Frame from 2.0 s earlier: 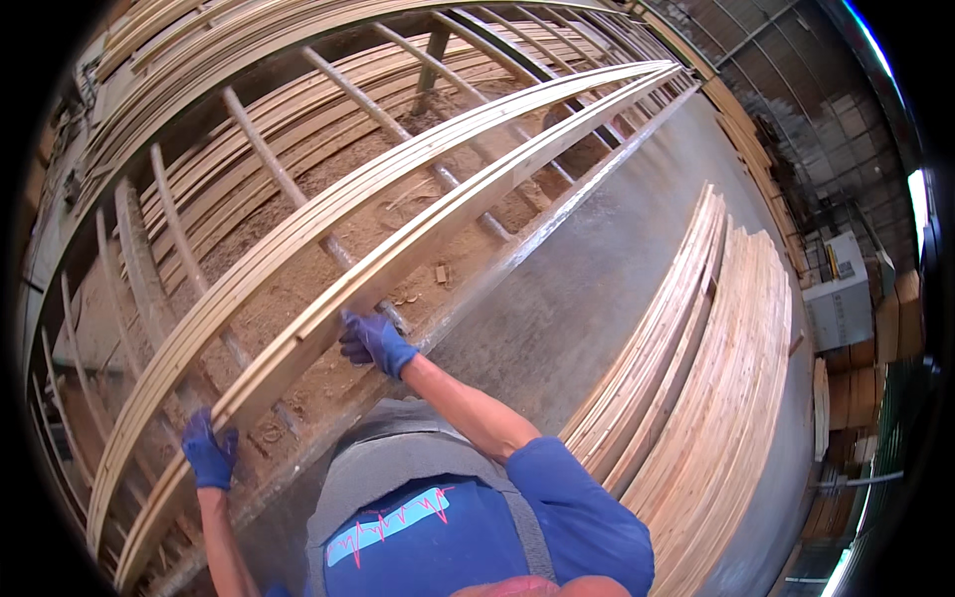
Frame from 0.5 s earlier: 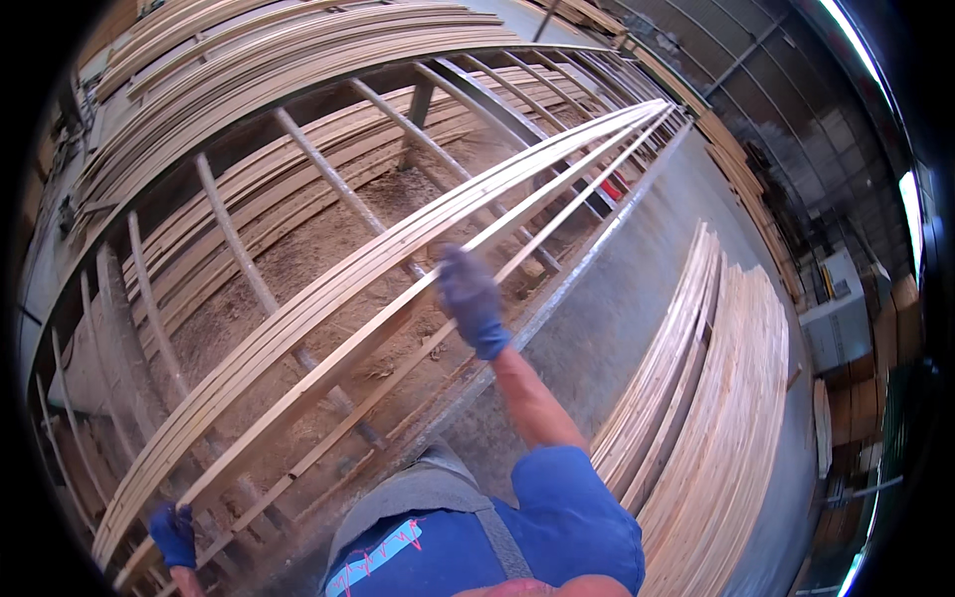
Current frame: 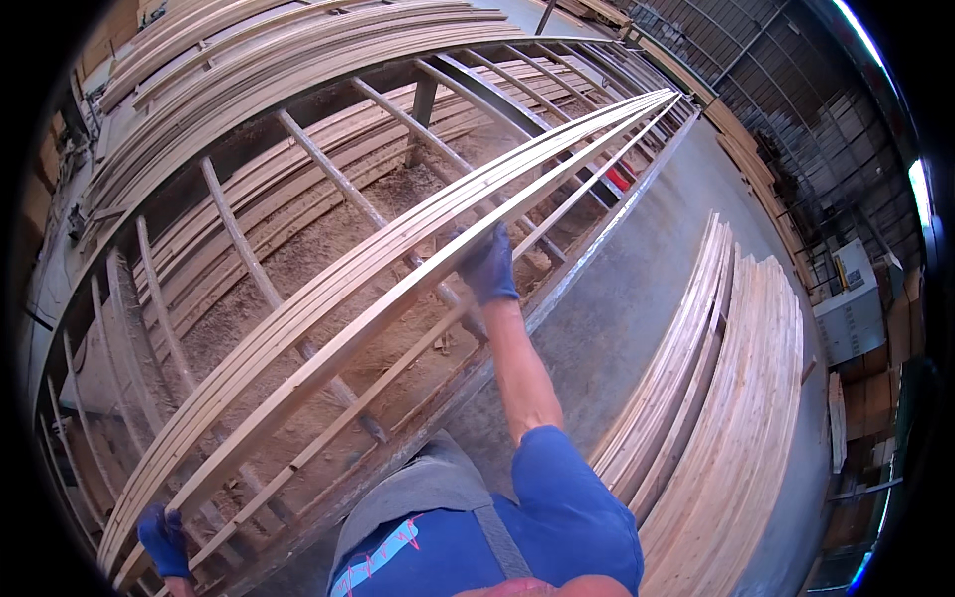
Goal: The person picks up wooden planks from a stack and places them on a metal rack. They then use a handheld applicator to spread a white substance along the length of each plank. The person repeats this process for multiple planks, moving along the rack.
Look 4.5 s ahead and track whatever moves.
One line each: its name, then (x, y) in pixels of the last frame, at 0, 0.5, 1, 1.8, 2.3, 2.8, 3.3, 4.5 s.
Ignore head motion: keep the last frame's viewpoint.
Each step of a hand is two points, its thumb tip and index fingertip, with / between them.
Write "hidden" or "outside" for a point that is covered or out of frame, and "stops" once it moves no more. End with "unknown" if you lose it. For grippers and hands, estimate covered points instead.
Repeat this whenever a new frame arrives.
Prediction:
long pale wooden plank: (410, 291) (445, 321) (462, 349) (386, 271) (360, 247) (314, 170) (205, 255) (205, 255)
long pale wooden plank: (410, 355) (410, 355) (410, 355) (410, 355) (410, 355) (410, 355) (410, 355) (339, 425)
left hand: (171, 509)/(167, 518) (198, 561)/(184, 547) (219, 574)/(208, 573) (217, 543)/(186, 521) (185, 510)/(148, 464) (125, 380)/(107, 343) (272, 509)/(234, 481) (240, 529)/(228, 531)
right hand: (504, 224)/(477, 217) (519, 258)/(500, 254) (538, 283)/(513, 275) (455, 203)/(434, 198) (416, 194)/(408, 200) (384, 285)/(380, 272) (403, 385)/(396, 377) (398, 378)/(391, 365)

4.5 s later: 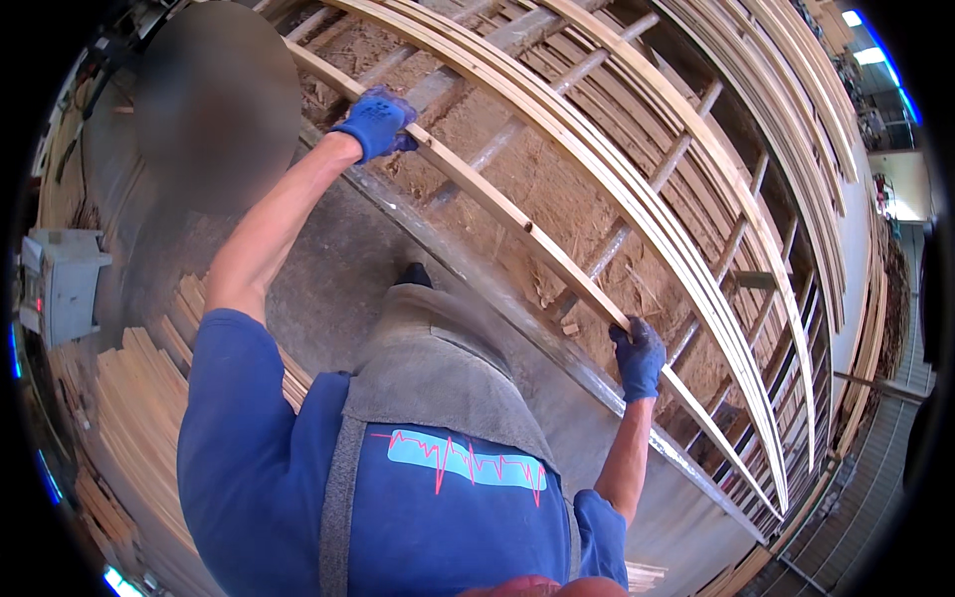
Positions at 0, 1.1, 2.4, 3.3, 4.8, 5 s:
long pale wooden plank: (575, 276) (269, 47) (404, 134) (511, 265) (685, 353) (678, 286)
left hand: (414, 145)/(407, 128) (217, 200)/(221, 196) (271, 46)/(279, 35) (324, 93)/(339, 78) (461, 104)/(485, 92) (548, 80)/(571, 75)
right hand: (617, 331)/(627, 323) (261, 54)/(265, 35) (273, 54)/(286, 50) (495, 254)/(498, 259) (727, 444)/(737, 424) (727, 477)/(736, 463)

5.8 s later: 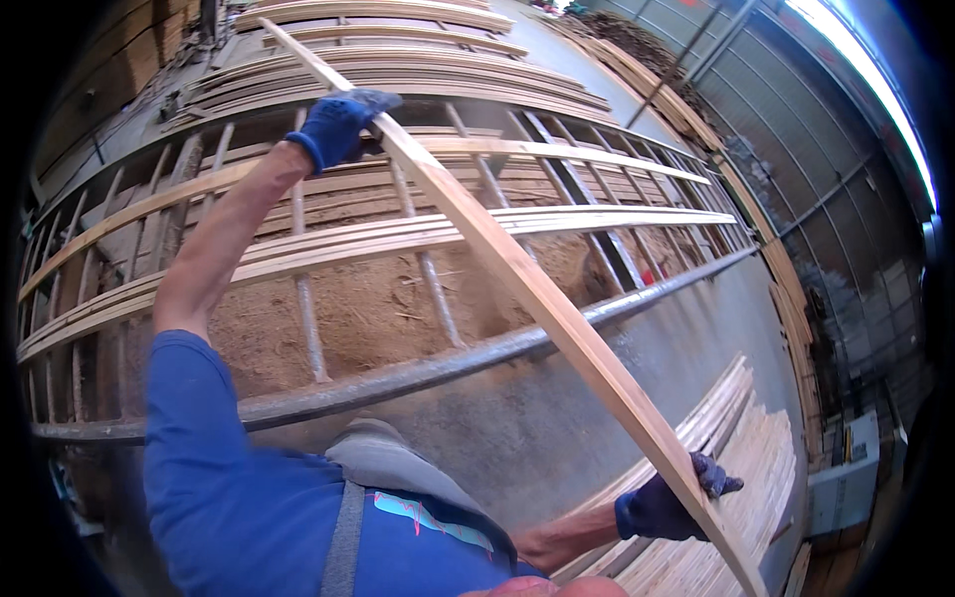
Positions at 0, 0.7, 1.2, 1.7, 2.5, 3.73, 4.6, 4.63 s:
long pale wooden plank: (530, 287) (742, 468) (839, 465) (736, 393) (561, 292) (289, 396) (225, 355) (225, 355)
left hand: (383, 139)/(397, 106) (708, 336)/(728, 328) (746, 315)/(773, 284) (280, 59)/(290, 2) (307, 336)/(321, 326) (364, 386)/(340, 361) outside outside
right hand: (719, 527)/(739, 475) outside (814, 585)/(821, 579) (808, 171)/(838, 163) (595, 288)/(609, 279) (394, 322)/(382, 297) (124, 316)/(120, 284) (126, 314)/(121, 283)

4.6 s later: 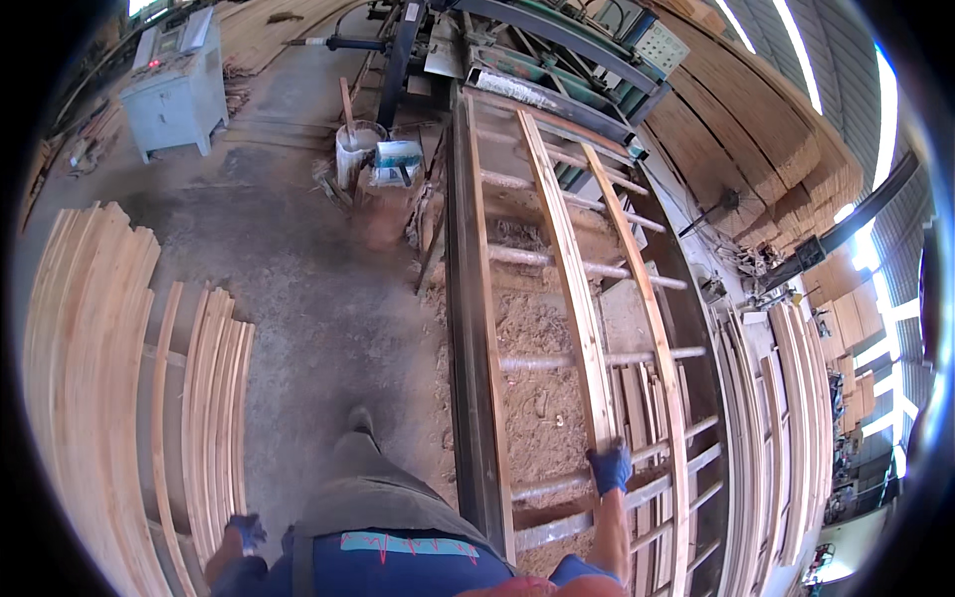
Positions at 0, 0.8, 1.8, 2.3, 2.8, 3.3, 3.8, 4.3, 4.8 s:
teal handheld glue applicator: (397, 158) (397, 158) (396, 129) (527, 111) (558, 157) (524, 86) (529, 116) (592, 290) (611, 363)
left hand: (252, 508)/(259, 515) (353, 268)/(354, 266) (250, 262)/(254, 278) (300, 249)/(302, 260) (308, 255)/(307, 266) (309, 224)/(311, 239) (322, 216)/(322, 229) (341, 264)/(340, 273) (306, 412)/(308, 415)
right hand: (590, 449)/(619, 437) (530, 248)/(538, 231) (396, 131)/(400, 140) (528, 116)/(526, 121) (556, 161)/(554, 164) (522, 88)/(520, 96) (528, 125)/(530, 131) (587, 303)/(585, 302) (605, 387)/(607, 386)

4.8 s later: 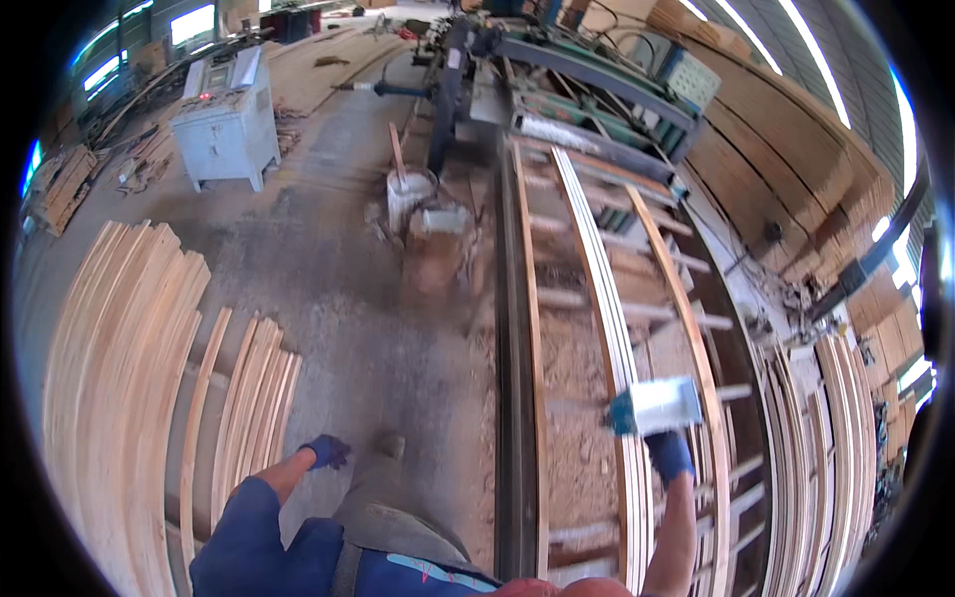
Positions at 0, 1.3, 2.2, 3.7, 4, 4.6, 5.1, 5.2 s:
left hand: (347, 451)/(350, 455) outside unknown

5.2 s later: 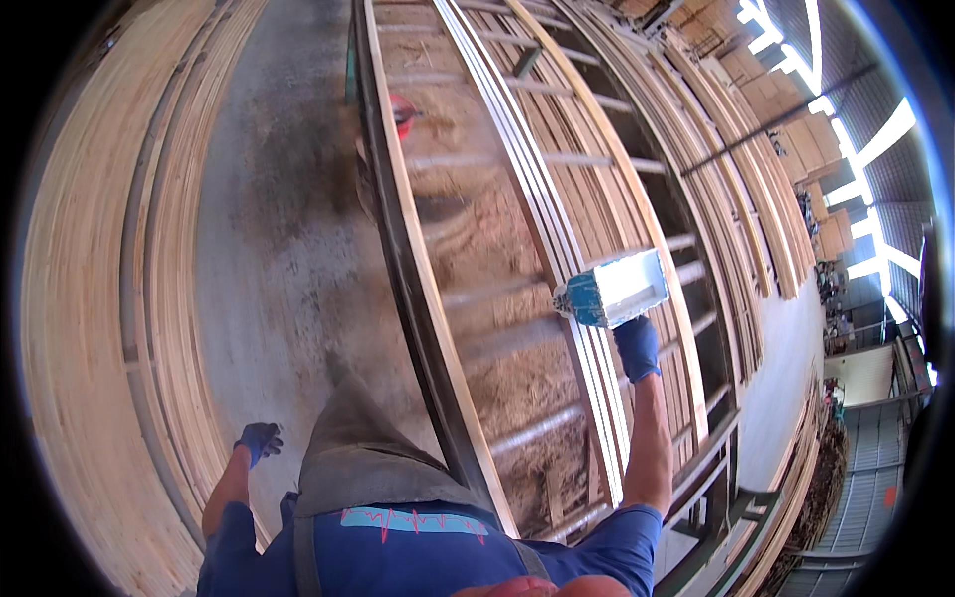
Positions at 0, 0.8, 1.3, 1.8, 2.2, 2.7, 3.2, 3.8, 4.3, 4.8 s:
teal handheld glue applicator: (613, 291) (493, 39) outside outside outside outside outside outside outside outside
left hand: (274, 429)/(278, 436) (212, 253)/(218, 261) (230, 72)/(233, 78) (257, 53)/(257, 59) outside outside outside outside outside outside
right hand: (613, 321)/(619, 322) (490, 48)/(498, 54) outside outside outside outside outside outside outside outside

